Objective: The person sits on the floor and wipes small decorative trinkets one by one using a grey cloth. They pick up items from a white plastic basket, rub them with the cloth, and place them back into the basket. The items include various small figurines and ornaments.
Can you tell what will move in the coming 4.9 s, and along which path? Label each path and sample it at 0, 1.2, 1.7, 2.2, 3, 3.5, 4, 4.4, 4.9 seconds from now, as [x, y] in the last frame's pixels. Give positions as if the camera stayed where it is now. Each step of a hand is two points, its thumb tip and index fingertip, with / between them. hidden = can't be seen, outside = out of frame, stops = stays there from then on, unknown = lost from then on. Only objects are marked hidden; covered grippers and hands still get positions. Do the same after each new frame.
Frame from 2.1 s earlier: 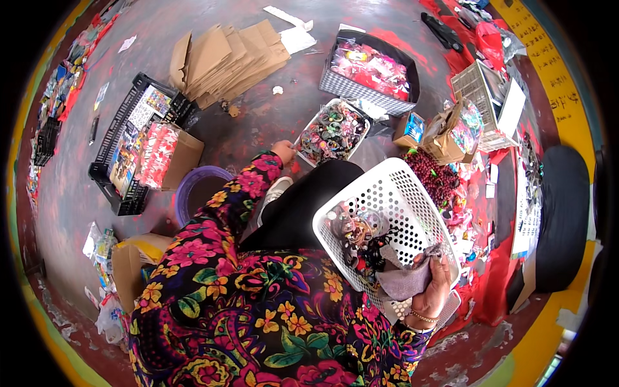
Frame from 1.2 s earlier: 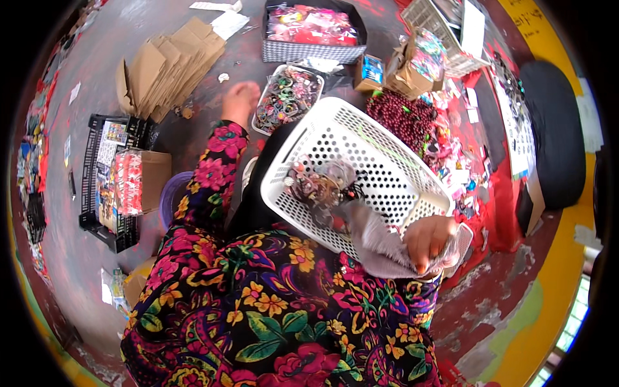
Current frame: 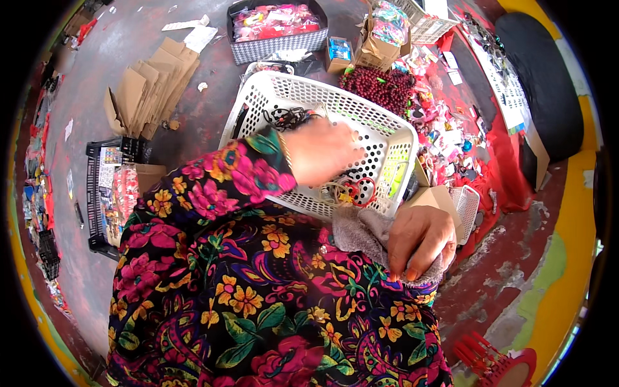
grey cloth: [364, 230] [357, 141] [338, 135] [323, 154] [322, 146] [332, 164] [361, 117] [322, 134] [343, 151]
pale pink hair tie with ornament: hidden [294, 113] [305, 143] [313, 138] [319, 123] [310, 122] [299, 122] [314, 130] [310, 123]
left hand: [335, 161]/[351, 155] [288, 112]/[300, 112] [303, 139]/[301, 143] [322, 142]/[316, 158] [310, 129]/[316, 137] [320, 141]/[325, 141] [283, 108]/[301, 126] [310, 134]/[319, 145] [333, 145]/[334, 157]
right hand: [451, 270]/[412, 275] [409, 110]/[386, 95] [346, 147]/[338, 101] [332, 145]/[326, 116] [336, 145]/[330, 111] [344, 128]/[337, 126] [412, 104]/[389, 88] [317, 142]/[319, 105] [343, 122]/[340, 123]

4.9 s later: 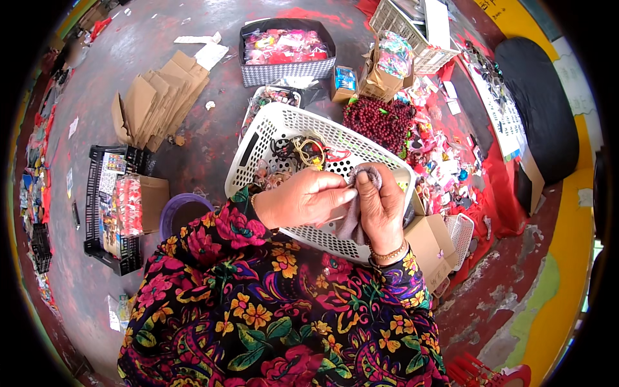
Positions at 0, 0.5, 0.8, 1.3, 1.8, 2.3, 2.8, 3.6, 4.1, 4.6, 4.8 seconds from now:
grey cloth: [358, 201] [371, 179] [362, 167] [356, 196] [375, 166] [314, 178] [336, 153] [342, 182] [331, 209] [325, 206] [324, 205]
white perforated plastic basket: [319, 181] [319, 181] [319, 181] [319, 181] [319, 181] [319, 181] [319, 181] [319, 181] [308, 170] stops
pale pink hair tie with ornament: [331, 174] [328, 167] [332, 172] [322, 160] [314, 149] [308, 144] [302, 138] [310, 182] [220, 112] hidden hidden
left hand: [350, 195]/[348, 205] [312, 149]/[328, 152] [323, 157]/[334, 167] [337, 191]/[339, 198] [298, 126]/[325, 132] [312, 134]/[332, 131] [291, 119]/[307, 122] [308, 141]/[297, 173] [219, 111]/[224, 115] [258, 120]/[258, 122] [254, 125]/[253, 128]
right hand: [360, 175]/[357, 175] [403, 161]/[395, 147] [362, 174]/[373, 136] [364, 174]/[364, 163] [401, 162]/[398, 141] [342, 189]/[320, 148] [350, 185]/[345, 160] [351, 173]/[341, 150] [340, 229]/[331, 222] [336, 226]/[326, 218] [336, 226]/[325, 220]

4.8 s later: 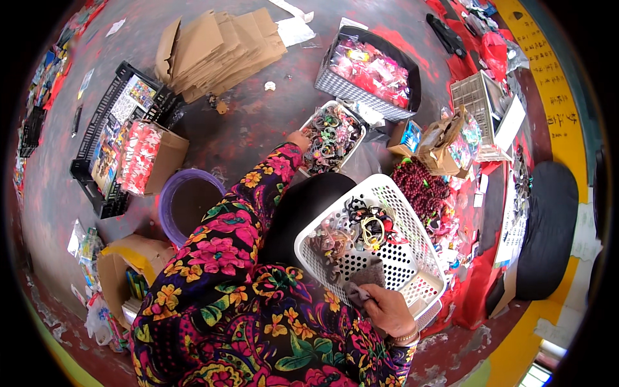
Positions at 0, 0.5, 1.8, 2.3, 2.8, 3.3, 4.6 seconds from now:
grey cloth: [367, 279] [366, 280] [369, 284] [408, 283] [427, 287] [411, 290] [418, 291]
white perforated plastic basket: [370, 246] [374, 249] [382, 270] stops
hair tie with yellow figurine: [371, 231] [371, 231] [394, 259] [393, 262] [397, 253] [395, 252] [407, 258]
left hand: [313, 140]/[310, 140] [320, 110]/[321, 109] [400, 251]/[411, 251] [396, 267]/[409, 255] [399, 265]/[412, 248] [396, 267]/[401, 248] [400, 257]/[408, 256]
right hand: [369, 302]/[361, 291] [358, 307]/[352, 293] [376, 291]/[376, 277] [427, 287]/[431, 269] [431, 299]/[452, 280] [423, 291]/[435, 278] [441, 289]/[443, 272]

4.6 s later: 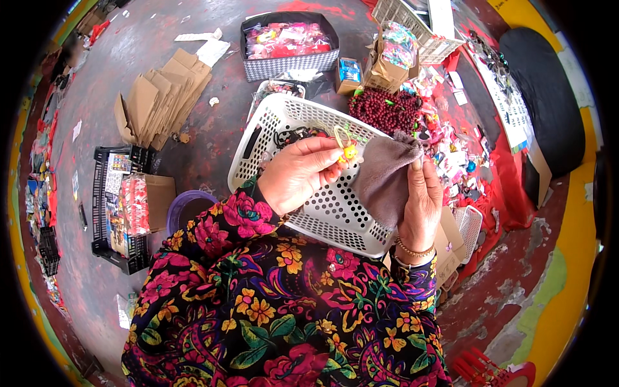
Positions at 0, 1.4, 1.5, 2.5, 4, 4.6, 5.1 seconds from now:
grey cloth: [385, 178] [360, 217] [358, 219] [357, 216] [358, 203] [353, 209] [356, 215]
hair tie with yellow figurine: [348, 150] [355, 190] [356, 191] [360, 189] [341, 151] [342, 189] [349, 199]
left hand: [332, 151]/[345, 147] [353, 202]/[354, 197] [353, 202]/[355, 196] [350, 195]/[356, 189] [333, 156]/[348, 152] [341, 181]/[355, 177] [347, 213]/[347, 201]
right hand: [411, 162]/[402, 144] [363, 182]/[368, 177] [365, 180]/[369, 176] [370, 175]/[369, 170] [372, 176]/[373, 163] [355, 194]/[359, 165] [365, 189]/[360, 182]

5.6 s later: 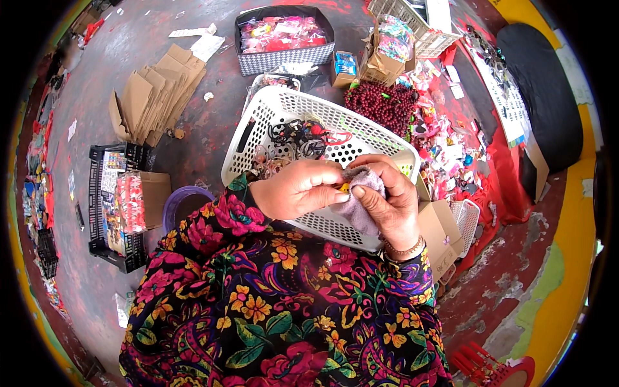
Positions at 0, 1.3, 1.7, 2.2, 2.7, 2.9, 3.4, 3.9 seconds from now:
grey cloth: [360, 201] [356, 206] [356, 207] [361, 185] [362, 203] [364, 196] [359, 211] [360, 212]
hair tie with yellow figurine: [344, 188] [351, 181] [352, 184] [345, 176] [356, 172] [353, 169] [258, 97] [237, 135]
left hand: [340, 197]/[346, 190] [344, 190]/[337, 190] [348, 185]/[342, 195] [341, 160]/[340, 190] [347, 176]/[342, 199] [345, 178]/[342, 196] [253, 114]/[271, 111] [238, 141]/[239, 141]
right hand: [355, 187]/[355, 175] [359, 178]/[356, 177] [363, 175]/[357, 170] [357, 176]/[360, 161] [378, 166]/[367, 165] [375, 170]/[367, 164] [366, 186]/[366, 188] [370, 184]/[370, 190]

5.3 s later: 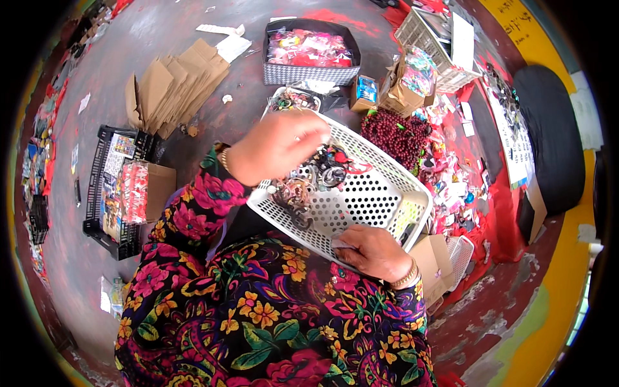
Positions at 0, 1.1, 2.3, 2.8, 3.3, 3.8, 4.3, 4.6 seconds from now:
grey cloth: [342, 246] [348, 245] [378, 213] [373, 229] [363, 241] [383, 214] [368, 230] [370, 224]
red hair tie with ornament: [357, 166] [359, 186] [352, 200] [369, 207] [378, 223] [350, 212] [357, 223] [352, 211]
left hand: [318, 135]/[322, 131] [342, 177]/[352, 171] [354, 198]/[363, 189] [364, 210]/[371, 203] [366, 228]/[378, 220] [351, 199]/[360, 195] [353, 221]/[360, 219] [351, 199]/[362, 191]
right hand: [345, 252]/[340, 244] [342, 246]/[338, 236] [402, 196]/[401, 179] [387, 204]/[388, 194] [379, 200]/[372, 195] [391, 216]/[394, 204] [381, 205]/[376, 198] [394, 195]/[387, 187]

